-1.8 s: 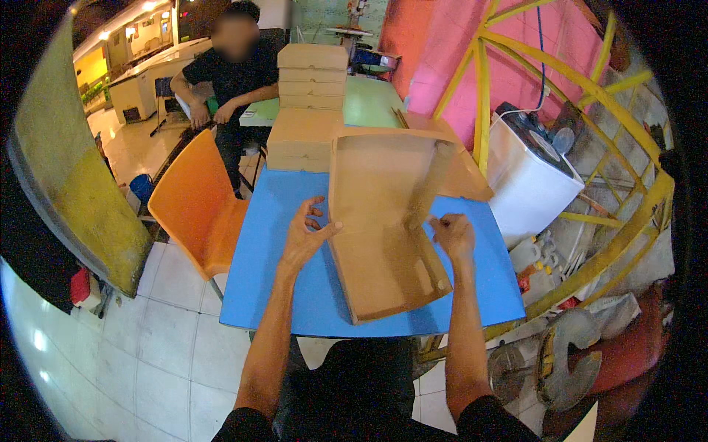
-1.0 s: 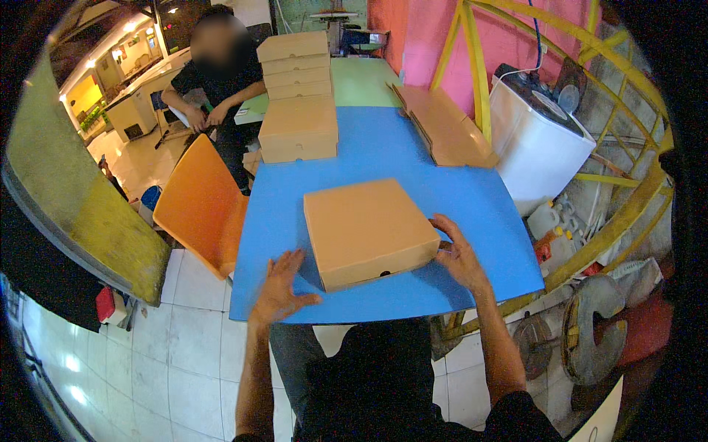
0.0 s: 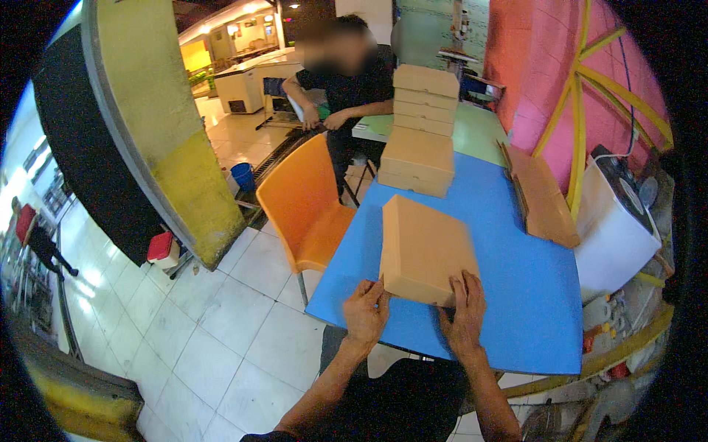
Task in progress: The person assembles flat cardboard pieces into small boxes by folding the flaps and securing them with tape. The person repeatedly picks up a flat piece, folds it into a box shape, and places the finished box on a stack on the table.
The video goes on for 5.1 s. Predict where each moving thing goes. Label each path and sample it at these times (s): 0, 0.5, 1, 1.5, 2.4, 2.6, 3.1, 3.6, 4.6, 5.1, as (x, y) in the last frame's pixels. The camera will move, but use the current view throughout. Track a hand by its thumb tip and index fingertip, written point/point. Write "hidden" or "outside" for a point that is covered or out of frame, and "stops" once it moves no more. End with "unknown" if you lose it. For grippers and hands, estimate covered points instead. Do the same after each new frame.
brown cardboard box with lid: (426, 252) (413, 255) (414, 168) (420, 143) stops
left hand: (386, 290)/(383, 273) (386, 277)/(367, 262) (384, 238)/(375, 236) (381, 243)/(375, 238) (381, 212)/(365, 196) (386, 194)/(366, 171) (388, 196)/(374, 167) (385, 194)/(374, 167) (408, 248)/(395, 224) (401, 249)/(388, 226)
right hand: (445, 309)/(453, 278) (446, 303)/(442, 289) (450, 208)/(446, 191) (445, 168)/(438, 147) (447, 183)/(470, 164) (437, 204)/(461, 185) (434, 209)/(455, 184) (434, 211)/(458, 190) (435, 246)/(446, 228) (525, 218)/(529, 220)

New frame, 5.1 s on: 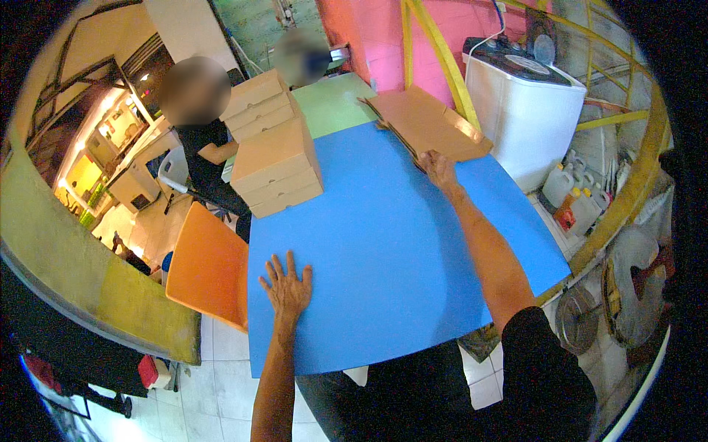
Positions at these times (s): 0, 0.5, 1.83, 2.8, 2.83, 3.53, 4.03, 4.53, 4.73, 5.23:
flat brown cardboard box blank: (431, 123) (427, 122) (423, 66) (442, 267) (441, 266) (430, 274) (365, 376) (412, 381) (412, 404) (351, 409)
right hand: (420, 158)/(427, 156) (421, 146)/(425, 145) (451, 53)/(449, 51) (538, 275)/(550, 246) (538, 271)/(551, 243) (488, 161)/(483, 148) (425, 311)/(408, 286) (331, 329)/(339, 308) (297, 361)/(311, 338) (392, 350)/(384, 331)

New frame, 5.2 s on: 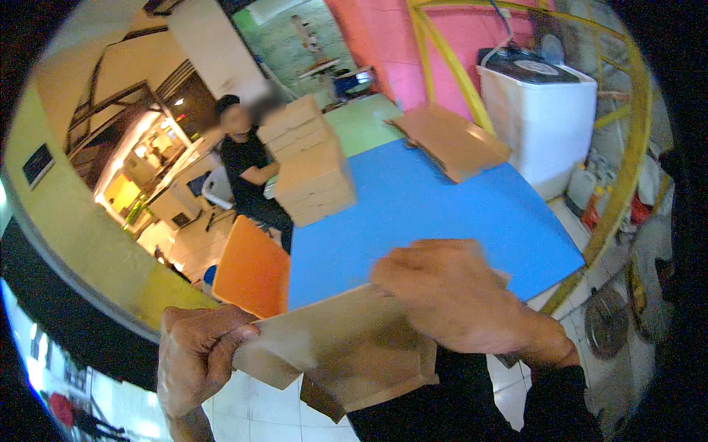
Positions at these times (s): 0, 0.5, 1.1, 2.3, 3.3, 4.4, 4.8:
flat brown cardboard box blank: (360, 348) (330, 317) (363, 324) (345, 350) (442, 314) (455, 290) (430, 299)
left hand: (249, 327)/(246, 332) (194, 306)/(192, 321) (249, 389)/(249, 335) (242, 316)/(254, 319) (313, 311)/(330, 295) (358, 307)/(378, 304) (359, 303)/(371, 299)
right hand: (394, 302)/(386, 285) (497, 206)/(499, 154) (458, 214)/(448, 209) (494, 189)/(498, 190) (568, 192)/(567, 179) (553, 235)/(547, 221) (522, 249)/(512, 245)

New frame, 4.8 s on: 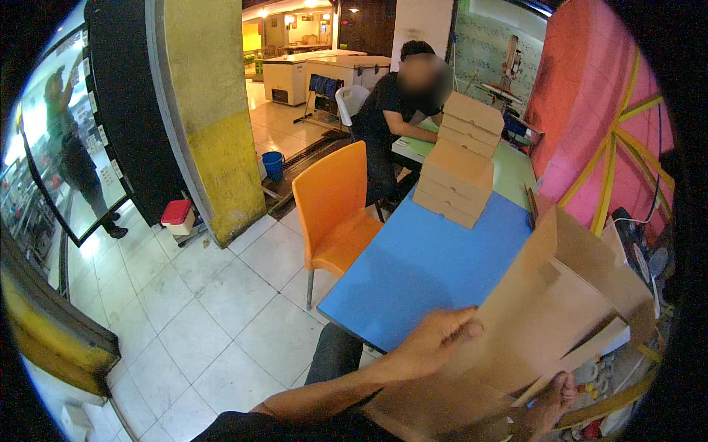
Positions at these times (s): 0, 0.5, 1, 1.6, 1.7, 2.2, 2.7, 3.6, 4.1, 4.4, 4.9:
flat brown cardboard box blank: (498, 359) (508, 356) (503, 348) (480, 349) (480, 348) (478, 352) (480, 355) (467, 350) (469, 343) (478, 339) (478, 334)
left hand: (478, 327)/(476, 327) (479, 348)/(480, 342) (470, 332)/(472, 333) (455, 309)/(446, 326) (459, 310)/(449, 328) (450, 328)/(443, 340) (446, 342)/(438, 353) (418, 364)/(420, 370) (405, 381)/(405, 390) (403, 387)/(402, 389) (406, 377)/(399, 386)
right hand: (561, 375)/(556, 367) (555, 379)/(557, 375) (545, 359)/(548, 354) (526, 362)/(519, 363) (520, 359)/(511, 369) (529, 366)/(513, 369) (511, 382)/(502, 381) (478, 412)/(467, 411) (459, 433)/(454, 432) (466, 429)/(456, 427) (477, 431)/(466, 422)

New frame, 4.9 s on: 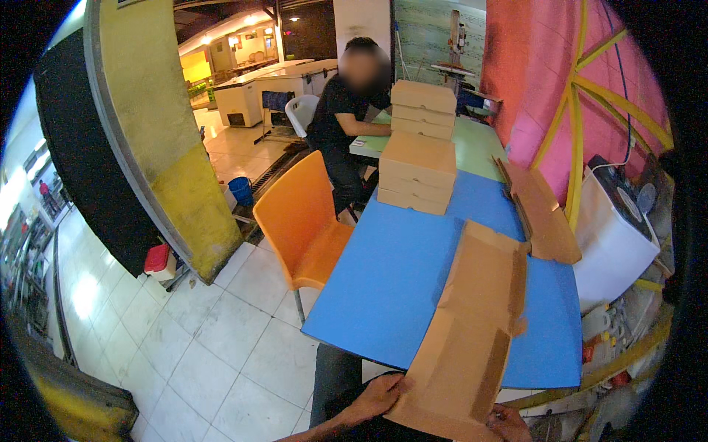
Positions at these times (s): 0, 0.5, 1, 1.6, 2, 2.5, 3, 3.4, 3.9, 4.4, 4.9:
flat brown cardboard box blank: (473, 320) (477, 323) (472, 326) (482, 318) (490, 323) (465, 364) hidden (535, 384) (482, 358) (454, 347) (469, 377)
left hand: (409, 379)/(405, 388) (413, 409)/(411, 416) (408, 417)/(399, 434) (420, 412)/(404, 428) outside (559, 419)/(613, 366) unknown
right hand: (495, 415)/(483, 408) (501, 418)/(483, 424) (491, 428)/(481, 431) (495, 427)/(491, 424) (499, 419)/(503, 410) (619, 393)/(631, 372) unknown

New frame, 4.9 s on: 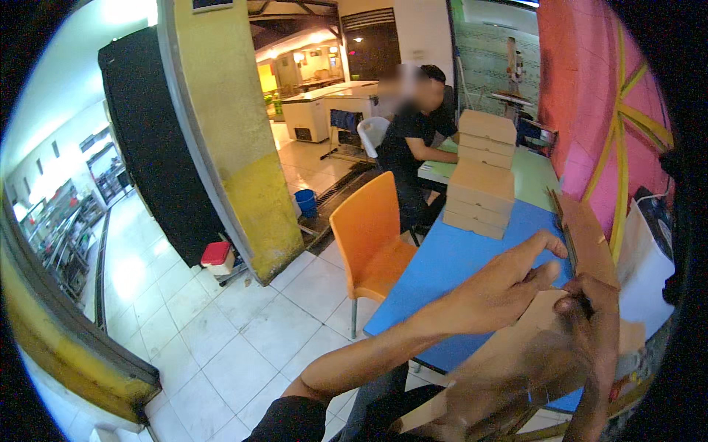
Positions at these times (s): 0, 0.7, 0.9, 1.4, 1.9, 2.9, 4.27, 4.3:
flat brown cardboard box blank: (514, 370) (500, 400) (505, 380) (450, 319) (448, 318) (453, 323) (465, 334) (466, 335)
left hand: (559, 279)/(558, 263) (540, 335)/(541, 313) (498, 334)/(503, 321) (369, 231)/(350, 248) (341, 288)/(341, 292) (368, 254)/(376, 254) (421, 353)/(432, 343) (423, 352)/(433, 341)
right hand: (557, 306)/(565, 303) (564, 332)/(576, 326) (561, 342)/(571, 333) (612, 311)/(611, 311) (562, 361)/(567, 347) (574, 365)/(569, 364) (548, 384)/(553, 376) (548, 385)/(554, 376)

